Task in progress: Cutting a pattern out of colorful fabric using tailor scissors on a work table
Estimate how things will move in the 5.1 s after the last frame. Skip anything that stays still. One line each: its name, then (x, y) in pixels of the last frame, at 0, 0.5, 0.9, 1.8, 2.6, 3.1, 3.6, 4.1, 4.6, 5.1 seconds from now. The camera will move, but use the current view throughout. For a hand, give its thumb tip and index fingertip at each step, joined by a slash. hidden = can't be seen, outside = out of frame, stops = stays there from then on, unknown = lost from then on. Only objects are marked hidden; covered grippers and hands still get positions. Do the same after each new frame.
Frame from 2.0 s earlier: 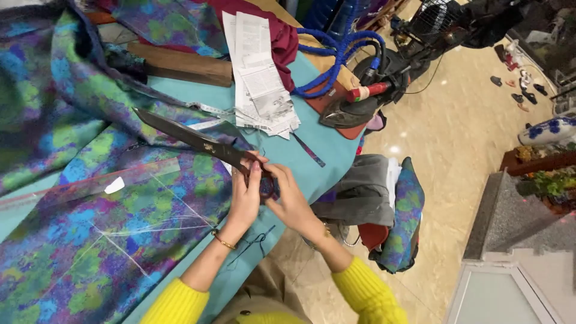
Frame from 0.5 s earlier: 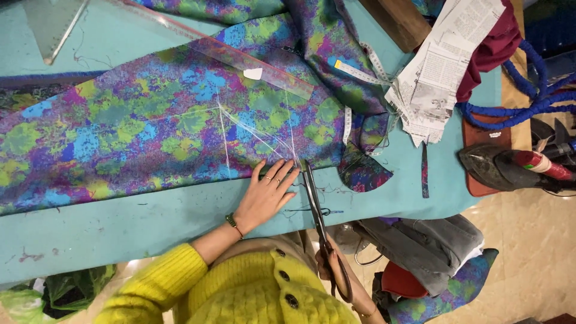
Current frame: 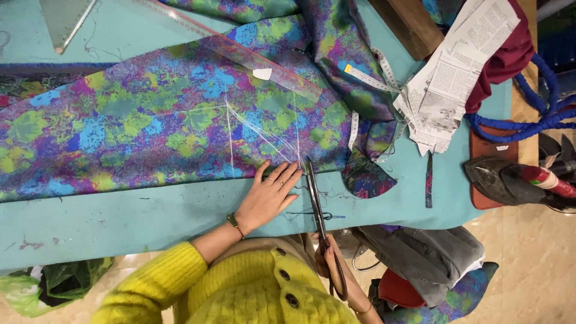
large tailor scissors: (322, 229) (322, 228) (325, 227) (329, 210) (331, 195) (330, 178) (325, 167) (327, 159) (322, 153) (313, 151)
right hand: (337, 240)/(337, 253) (328, 248)/(329, 233) (332, 243)/(325, 233) (333, 223)/(317, 228) (336, 208)/(325, 214) (338, 194)/(327, 198) (334, 181)/(327, 188) (339, 169)/(336, 165) (327, 163)/(330, 153) (317, 166)/(321, 160)

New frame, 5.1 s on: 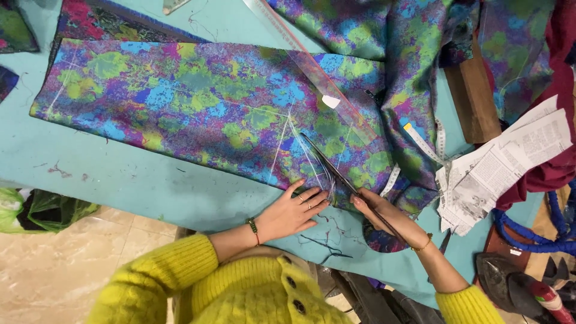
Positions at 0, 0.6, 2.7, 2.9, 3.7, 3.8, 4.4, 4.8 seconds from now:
large tailor scissors: (350, 187) (337, 180) (310, 175) (311, 172) (340, 124) (337, 117) (333, 112) (330, 111)
left hand: (320, 222)/(327, 202) (319, 221)/(328, 201) (302, 189)/(306, 193) (315, 217)/(313, 204) (302, 161)/(294, 126) stops
right hand: (353, 204)/(352, 198) (337, 206)/(340, 200) (312, 185)/(296, 202) (315, 179)/(297, 202) (353, 128)/(343, 127) (350, 123)/(336, 122) (347, 117)/(336, 114) (342, 116)/(332, 115)

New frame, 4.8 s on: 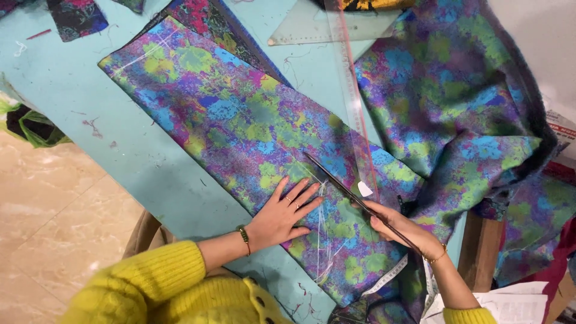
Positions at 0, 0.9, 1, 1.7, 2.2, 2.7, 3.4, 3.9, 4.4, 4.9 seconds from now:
large tailor scissors: (358, 202) (334, 180) (333, 179) (319, 165) (307, 156) (299, 148) (279, 131) (263, 117) (248, 105) (236, 98)
right hand: (369, 215)/(357, 203) (341, 193)/(342, 186) (342, 192)/(342, 188) (325, 176)/(323, 183) (310, 168)/(316, 168) (302, 162)/(314, 174) (282, 145)/(297, 161) (265, 132)/(284, 147) (248, 118)/(268, 135) (235, 110)/(254, 128)

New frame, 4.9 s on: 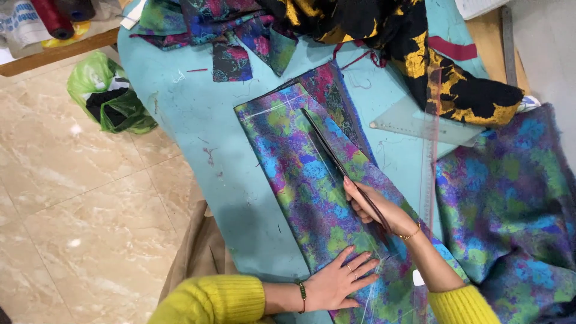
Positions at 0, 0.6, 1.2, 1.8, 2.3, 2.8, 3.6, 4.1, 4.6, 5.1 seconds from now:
large tailor scissors: (344, 172) (339, 165) (334, 160) (328, 155) (318, 147) (312, 139) (363, 209) (274, 290) (202, 248) (190, 164)
left hand: (360, 307)/(380, 276) (360, 305)/(379, 274) (361, 305)/(380, 275) (361, 304)/(380, 273) (360, 306)/(378, 272) (362, 308)/(377, 269) (356, 291)/(361, 288) (258, 237)/(272, 228) (222, 122)/(234, 115) (244, 102)/(240, 110)
right hand: (342, 183)/(350, 201) (338, 177)/(347, 197) (334, 175)/(352, 193) (325, 167)/(345, 189) (314, 159)/(327, 182) (307, 149)/(318, 174) (361, 223)/(337, 219) outside/(266, 285) (211, 265)/(195, 244) (187, 174)/(192, 157)

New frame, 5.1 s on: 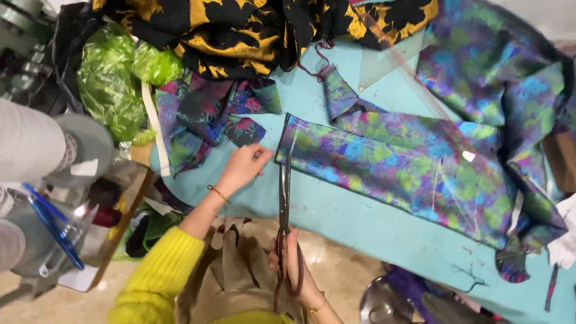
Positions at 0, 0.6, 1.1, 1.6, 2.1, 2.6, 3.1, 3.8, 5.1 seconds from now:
large tailor scissors: (284, 221) (256, 204) (254, 205) (253, 204) (259, 189) (259, 189) (265, 179) (268, 176) (273, 171)
left hand: (271, 152)/(269, 159) (272, 156)/(268, 163) (271, 158)/(268, 164) (268, 158)/(264, 167) (268, 158)/(267, 164) (269, 158)/(268, 163) (268, 160)/(268, 163) stops
right hand: (295, 228)/(275, 216) (258, 216)/(244, 206) (252, 218)/(236, 217) (250, 215)/(235, 218) (260, 200)/(242, 203) (262, 197)/(241, 206) (265, 190)/(245, 197) (266, 187)/(250, 193) (272, 175)/(257, 188)

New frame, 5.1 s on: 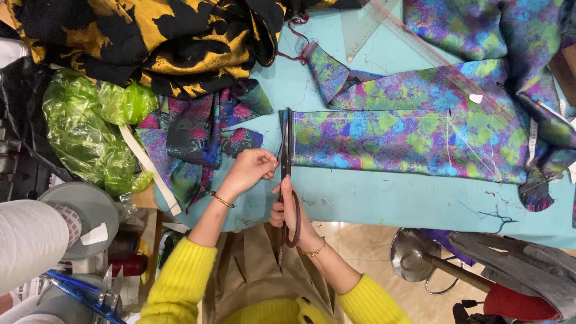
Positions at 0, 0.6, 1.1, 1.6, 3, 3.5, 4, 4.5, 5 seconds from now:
large tailor scissors: (286, 176) (316, 204) (406, 119) (379, 54) (377, 60) stops
long clear ruler with red stripe: (438, 59) (438, 59) (438, 59) (438, 59) (413, 62) (424, 47) (402, 9) outside (391, 22)
black and gold patterned garment: (157, 40) (157, 40) (157, 40) (157, 40) (159, 40) (155, 42) (143, 53) (151, 61) (154, 60)
left hand: (274, 167)/(277, 166) (250, 150)/(246, 146) (311, 153)/(304, 143) (335, 156)/(328, 149) (278, 75)/(268, 76) outside/(318, 4) outside (315, 20)/outside (315, 5)/(308, 2)
right hand: (285, 178)/(273, 194) (320, 222)/(311, 220) (408, 147)/(416, 124) (395, 75)/(392, 47) (441, 108)/(435, 91) (442, 109)/(447, 84) (430, 57)/(426, 31) (417, 46)/(417, 22) (400, 49)/(395, 30)

